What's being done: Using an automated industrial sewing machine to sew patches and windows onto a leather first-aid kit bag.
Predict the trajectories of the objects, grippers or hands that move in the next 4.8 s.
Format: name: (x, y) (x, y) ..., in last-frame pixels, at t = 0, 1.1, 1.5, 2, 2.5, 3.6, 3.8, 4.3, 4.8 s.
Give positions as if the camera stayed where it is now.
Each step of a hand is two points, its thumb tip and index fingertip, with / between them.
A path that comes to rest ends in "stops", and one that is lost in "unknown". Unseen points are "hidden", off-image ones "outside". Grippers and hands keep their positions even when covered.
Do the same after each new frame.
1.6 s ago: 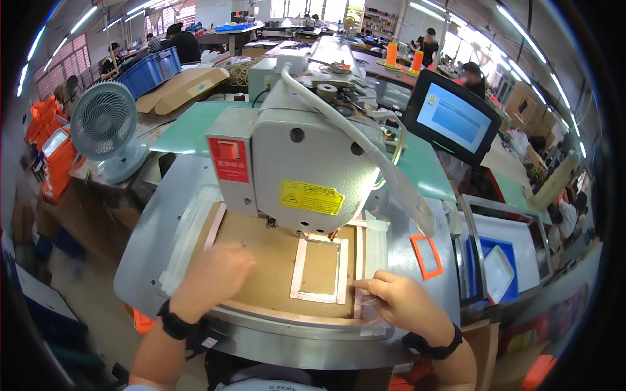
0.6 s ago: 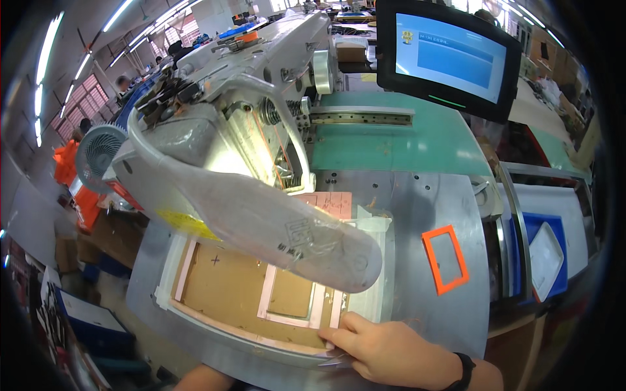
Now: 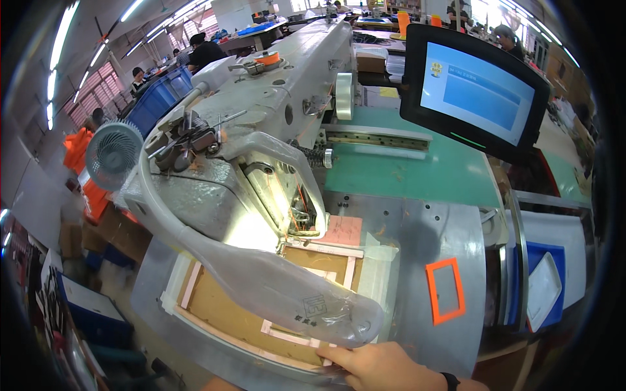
right hand: (340, 369)/(328, 355) (330, 303)/(304, 286) (480, 216)/(475, 175) (511, 180)/(512, 148) (471, 154)/(463, 113) (455, 128)/(446, 98) (426, 183)/(424, 172) (307, 271)/(310, 264) (311, 262)/(314, 262)

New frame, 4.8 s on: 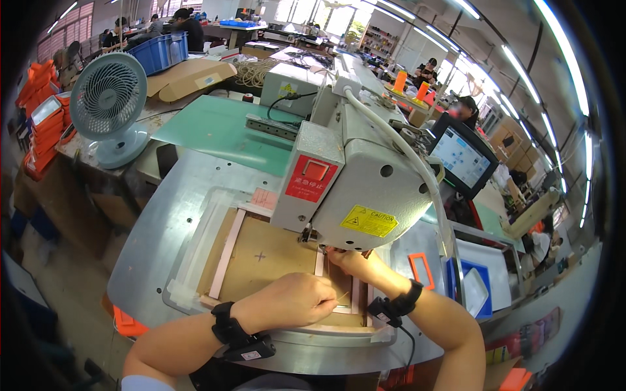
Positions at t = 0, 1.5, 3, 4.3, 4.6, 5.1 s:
orange-framed clear window patch: (421, 271) (421, 271) (421, 271) (421, 271) (416, 270) (462, 271)
left hand: (332, 303)/(319, 305) (294, 317)/(278, 319) (310, 301)/(304, 303) (219, 185)/(221, 175) (209, 203)/(209, 175) (371, 357)/(381, 321)
right hand: (328, 250)/(329, 250) (457, 193)/(460, 177) (328, 312)/(325, 308) (457, 205)/(460, 205) (410, 273)/(420, 270) (468, 272)/(458, 275)

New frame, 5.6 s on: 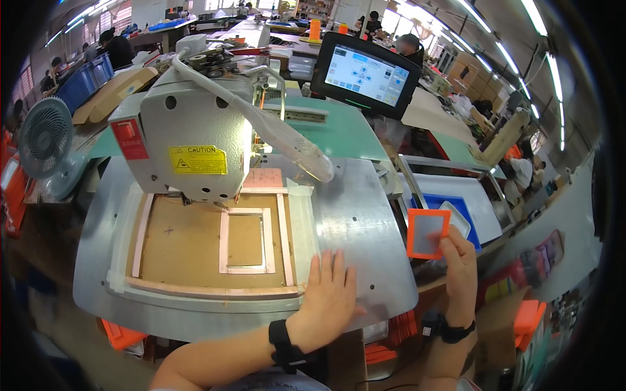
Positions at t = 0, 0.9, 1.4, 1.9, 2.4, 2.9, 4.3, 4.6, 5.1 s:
orange-framed clear window patch: (427, 234) (280, 281) (251, 285) (244, 283) (261, 300) (269, 243) (251, 243) stops
left hand: (366, 312)/(365, 273) (260, 278)/(271, 274) (225, 280)/(241, 277) (229, 297)/(229, 271) (218, 310)/(229, 286) (214, 276)/(224, 245) (231, 261)/(236, 227) (227, 261)/(235, 228) (226, 281)/(253, 268)
right hand: (444, 238)/(430, 239) (300, 279)/(289, 279) (272, 293)/(261, 275) (292, 293)/(269, 279) (299, 283)/(287, 272) (290, 221)/(292, 226) (280, 233)/(267, 221) (275, 251)/(270, 224) (277, 266)/(271, 227)

